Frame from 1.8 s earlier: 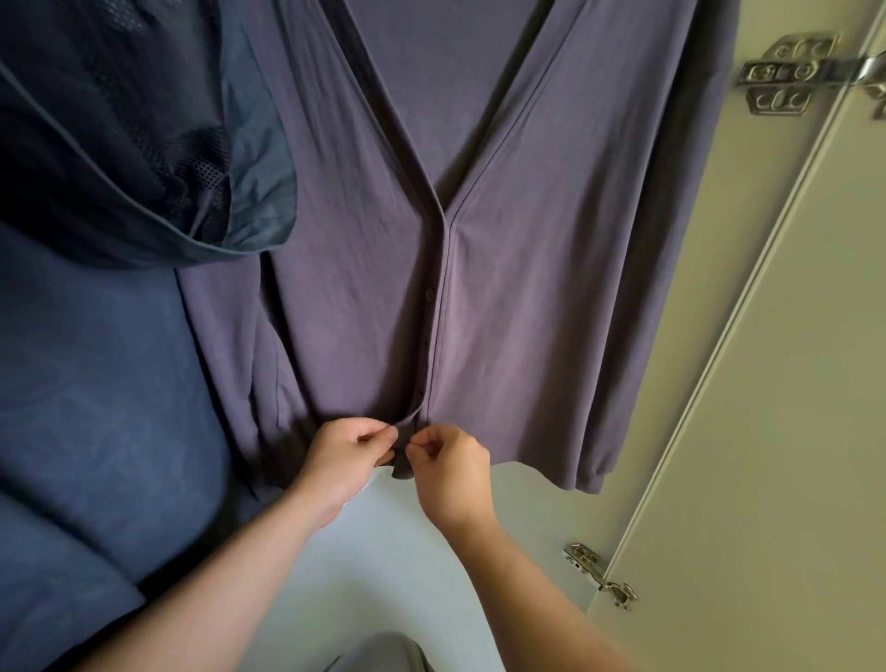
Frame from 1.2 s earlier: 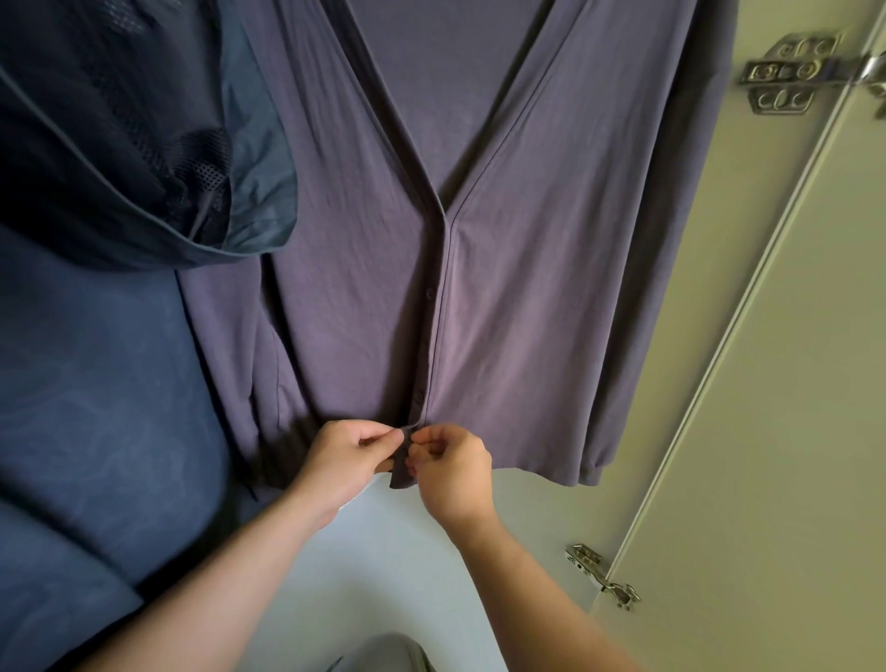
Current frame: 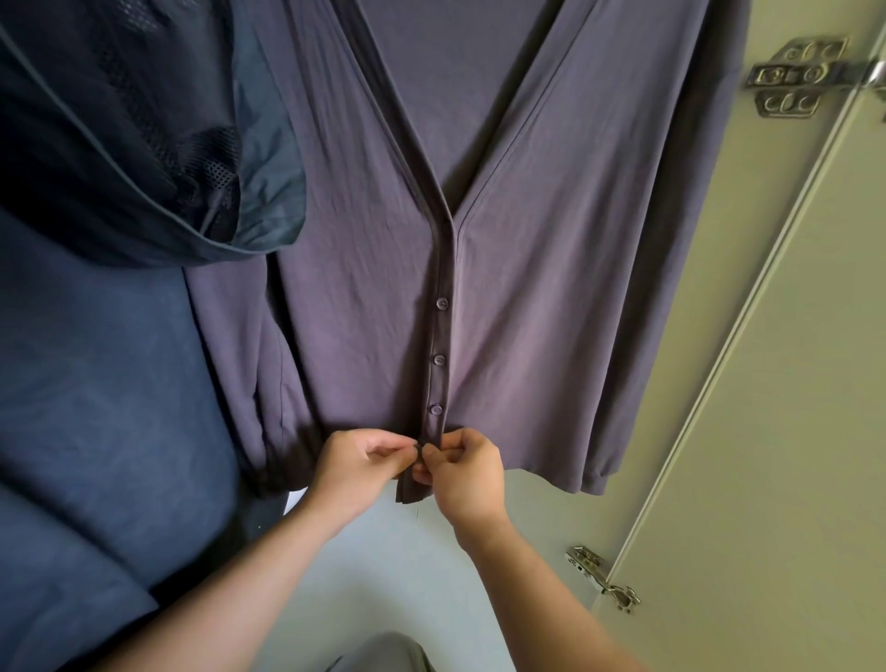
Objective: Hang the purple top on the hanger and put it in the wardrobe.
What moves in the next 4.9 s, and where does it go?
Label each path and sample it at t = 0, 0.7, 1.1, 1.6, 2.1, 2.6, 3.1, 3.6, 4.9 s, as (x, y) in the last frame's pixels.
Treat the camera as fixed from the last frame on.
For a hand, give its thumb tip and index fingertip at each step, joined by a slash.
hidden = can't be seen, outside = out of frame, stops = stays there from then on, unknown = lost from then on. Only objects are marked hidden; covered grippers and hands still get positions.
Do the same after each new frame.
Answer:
purple cardigan: (457, 226) (457, 212) (456, 212) (458, 193) (429, 177) (421, 153) (413, 158) (405, 161) (413, 153)
left hand: (411, 454)/(415, 445) (408, 426)/(416, 432) (420, 189)/(421, 194) outside outside outside outside outside outside
right hand: (431, 451)/(439, 458) (423, 438)/(431, 444) (513, 253)/(518, 250) outside outside outside outside outside outside

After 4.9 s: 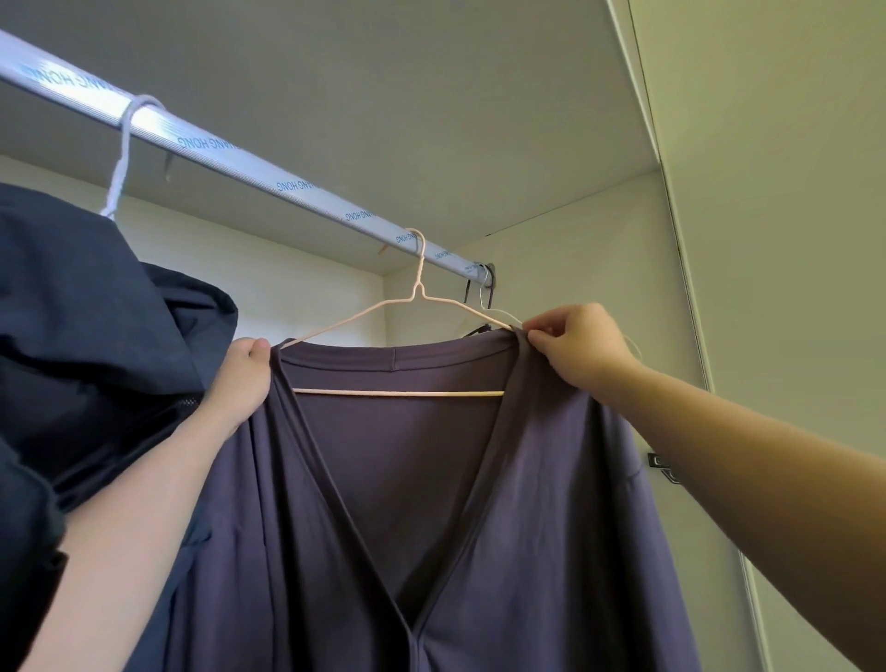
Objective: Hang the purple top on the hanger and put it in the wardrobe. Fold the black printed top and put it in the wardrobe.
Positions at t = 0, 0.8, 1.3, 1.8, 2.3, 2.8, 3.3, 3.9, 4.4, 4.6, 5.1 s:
purple cardigan: (415, 575) (429, 577) (443, 573) (446, 576) (438, 569) (440, 555) (447, 557) (614, 561) hidden hidden hidden
peach wire hanger: (418, 295) (419, 295) (422, 295) (422, 294) (421, 294) (392, 271) (385, 283) hidden hidden hidden hidden
left hand: (260, 337)/(267, 360) (287, 338)/(292, 355) (301, 333)/(301, 360) (294, 337)/(287, 373) (300, 326)/(297, 351) (337, 294)/(351, 298) (385, 297)/(394, 267) (878, 402)/(879, 418) unknown
right hand: (533, 331)/(522, 329) (530, 327)/(522, 332) (561, 323)/(552, 331) (562, 323)/(560, 335) (543, 323)/(545, 334) (513, 294)/(507, 301) (499, 278)/(513, 306) outside unknown

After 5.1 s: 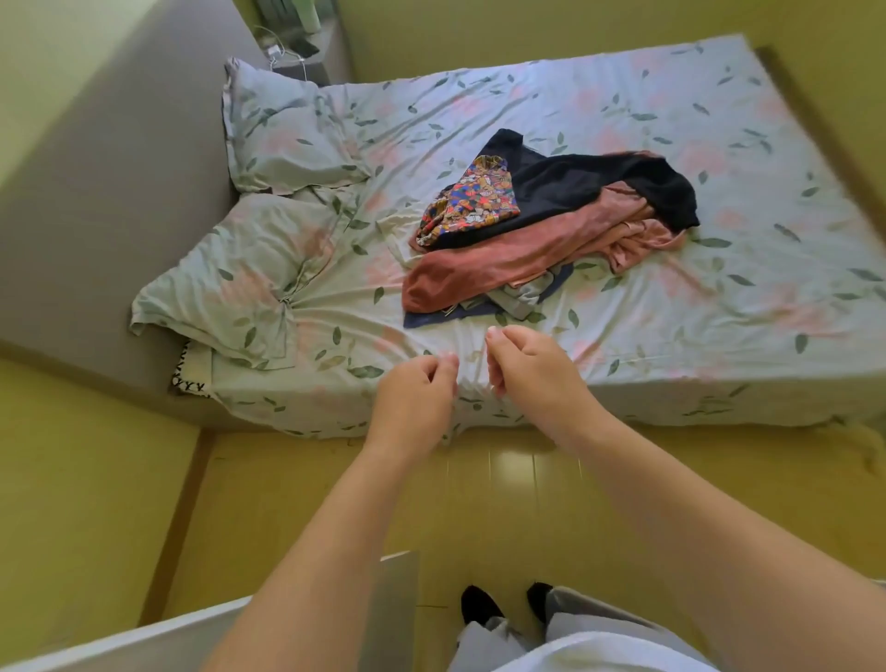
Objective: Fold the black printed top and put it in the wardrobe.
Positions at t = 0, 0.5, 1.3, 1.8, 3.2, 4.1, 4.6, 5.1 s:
black sweatshirt with printed sleeve: (547, 184) (547, 184) (547, 184) (539, 189) (600, 154) (695, 183) (675, 216) (706, 175)
left hand: (454, 351)/(450, 396) (479, 302)/(481, 332) (493, 219)/(491, 223) (458, 241)/(457, 235) outside (772, 5)/outside outside outside
right hand: (491, 327)/(491, 368) (571, 279)/(559, 311) (570, 214)/(559, 232) (536, 233)/(526, 249) (695, 37)/(717, 39) outside outside (795, 65)/(842, 51)

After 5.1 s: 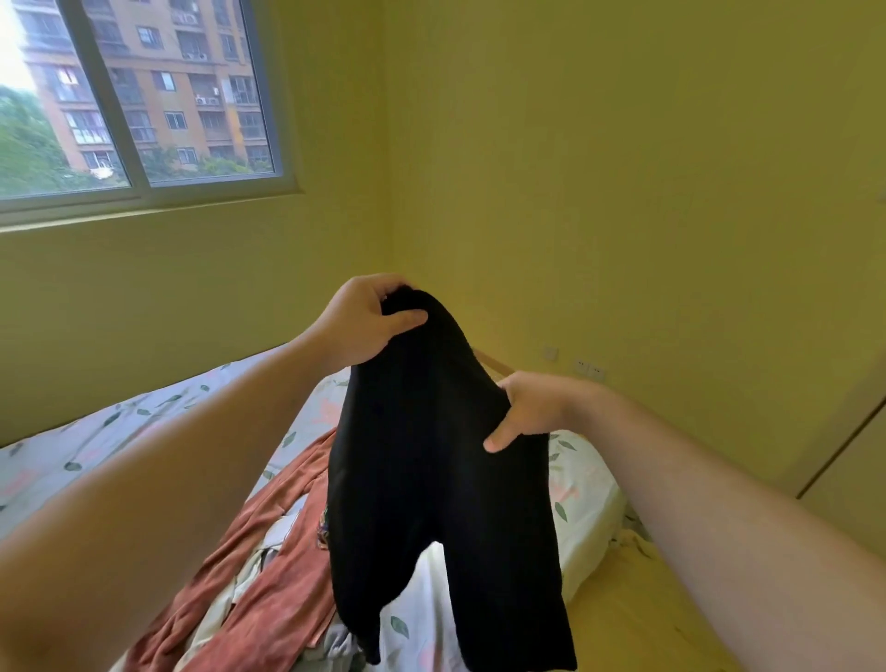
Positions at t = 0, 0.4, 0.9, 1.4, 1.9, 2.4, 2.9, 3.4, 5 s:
black sweatshirt with printed sleeve: (443, 464) (431, 452) (417, 438) (435, 411) (467, 443) (479, 503) (469, 444) (444, 412) (445, 546)
left hand: (422, 316)/(420, 309) (363, 320)/(372, 297) (341, 275)/(352, 271) (359, 264)/(331, 293) (422, 303)/(386, 326) (519, 404)/(504, 381) (459, 311)/(455, 313) (459, 368)/(449, 348) unknown
right hand: (485, 447)/(496, 414) (509, 408)/(499, 389) (504, 384)/(497, 378) (530, 311)/(550, 329) (511, 299)/(501, 319) (519, 319)/(514, 321) (484, 324)/(490, 313) (467, 344)/(464, 349) (512, 539)/(520, 517)

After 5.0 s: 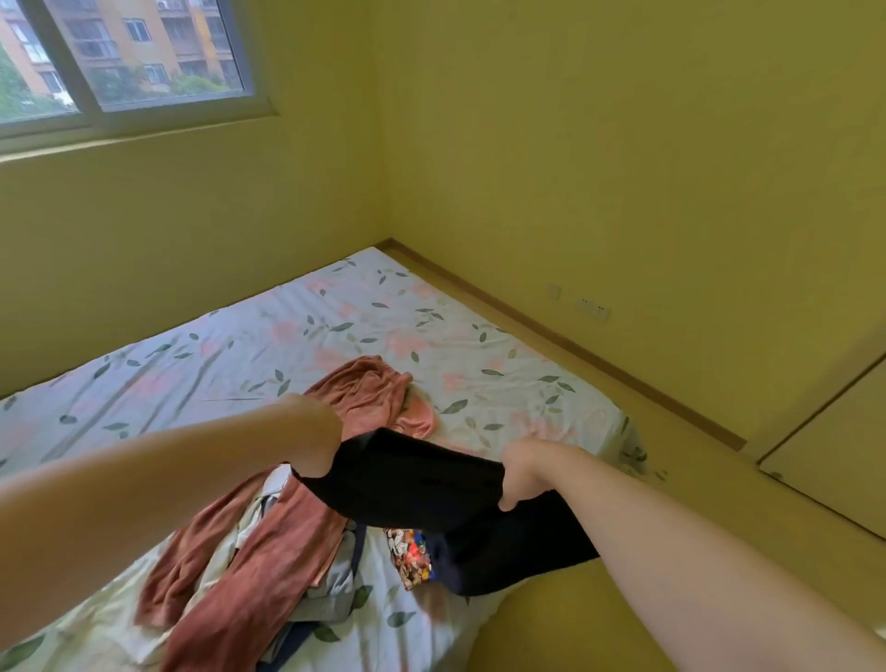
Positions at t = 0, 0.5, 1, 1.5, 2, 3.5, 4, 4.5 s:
black sweatshirt with printed sleeve: (436, 506) (441, 563) (481, 411) (492, 268) (430, 430) (388, 466) (388, 466) (375, 470)
right hand: (504, 507)/(513, 481) (519, 570)/(509, 533) (553, 334)/(546, 336) (550, 237)/(545, 218) (481, 463)/(474, 462) (611, 478)/(611, 474) (606, 401)/(601, 409) (565, 385)/(565, 397)

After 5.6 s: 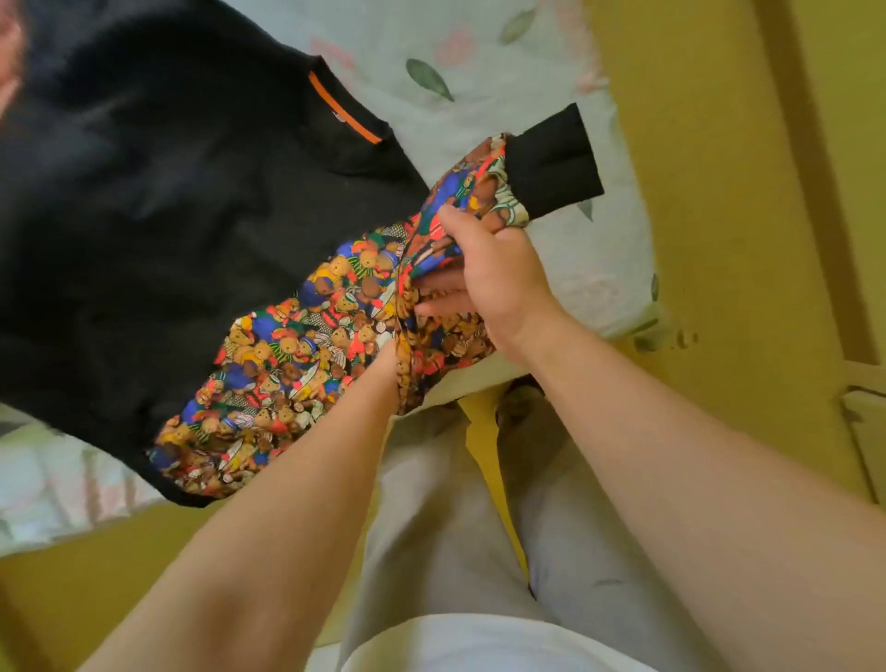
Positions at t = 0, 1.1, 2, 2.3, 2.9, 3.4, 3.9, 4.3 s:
black sweatshirt with printed sleeve: (208, 236) (224, 272) (237, 266) (263, 275) (247, 200) (225, 247) (262, 269) (266, 274)
left hand: (428, 346)/(447, 340) (357, 357)/(365, 386) (414, 401)/(414, 407) (449, 405)/(444, 417) (321, 179)/(310, 184) (260, 225)/(243, 239) (414, 388)/(418, 405) (434, 392)/(426, 417)
right hand: (438, 214)/(427, 243) (461, 291)/(476, 264) (507, 318)/(512, 316) (541, 328)/(553, 329) (465, 243)/(478, 236) (469, 259)/(471, 261) (513, 301)/(529, 308) (531, 317)/(544, 310)

